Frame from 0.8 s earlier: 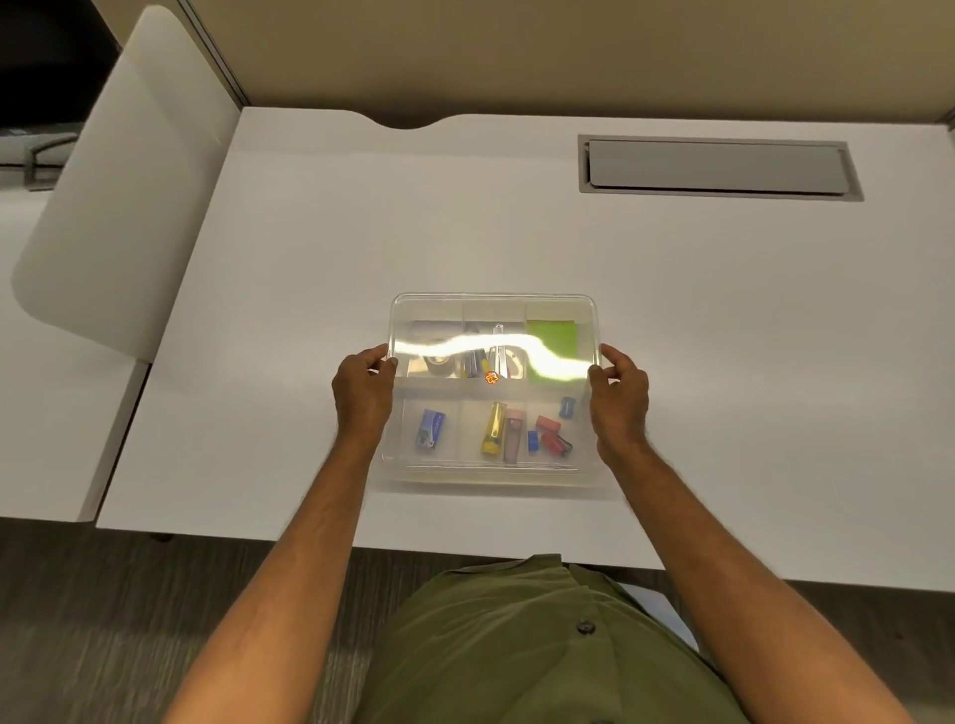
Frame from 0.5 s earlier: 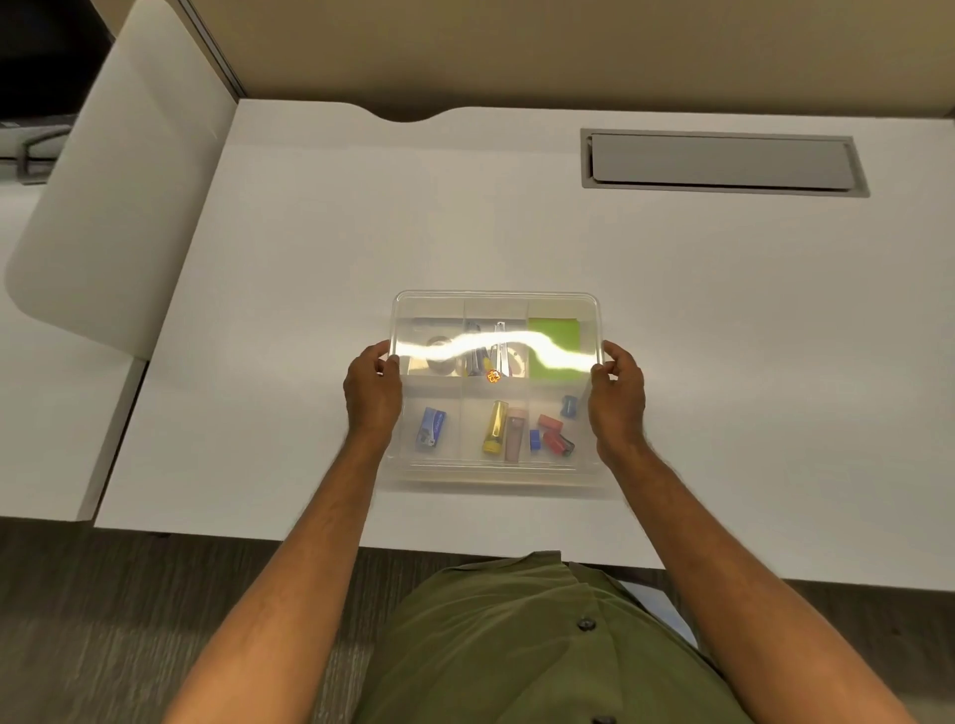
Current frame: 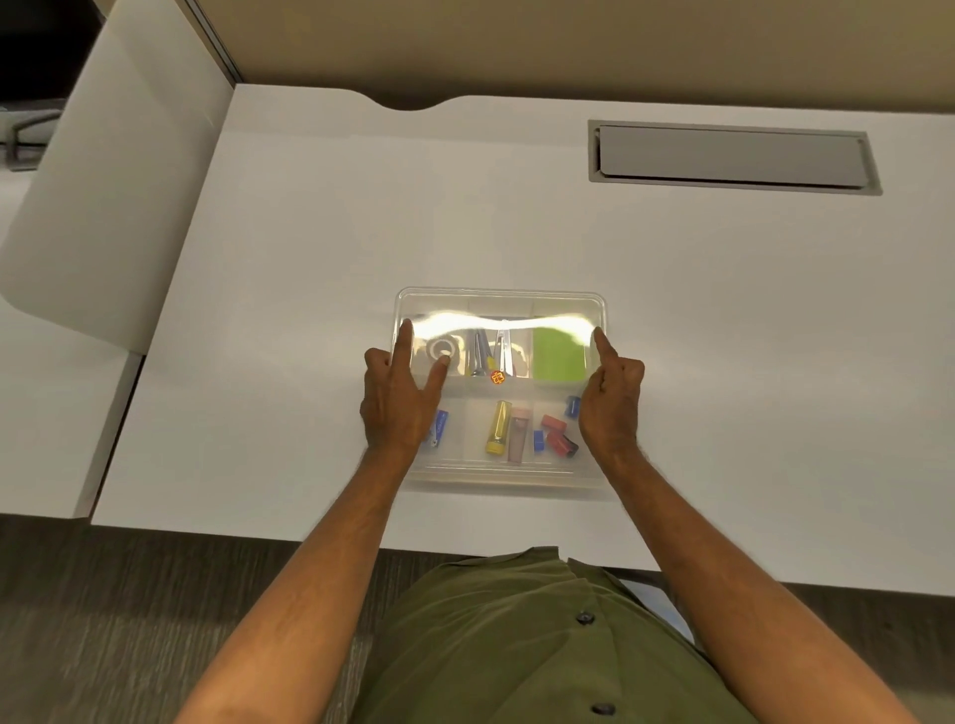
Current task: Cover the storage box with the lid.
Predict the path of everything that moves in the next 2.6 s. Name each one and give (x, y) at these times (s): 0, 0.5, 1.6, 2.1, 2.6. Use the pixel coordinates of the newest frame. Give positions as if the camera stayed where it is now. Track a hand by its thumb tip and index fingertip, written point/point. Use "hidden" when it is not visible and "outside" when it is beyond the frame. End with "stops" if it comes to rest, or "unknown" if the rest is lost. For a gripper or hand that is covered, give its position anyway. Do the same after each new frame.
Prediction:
left hand: (441, 358)/(401, 325) (451, 361)/(402, 324) (489, 366)/(438, 300) (493, 352)/(462, 290) (495, 348)/(461, 282)
right hand: (611, 375)/(609, 336) (526, 338)/(554, 296) (527, 340)/(558, 299) (556, 334)/(581, 298) (557, 338)/(590, 290)

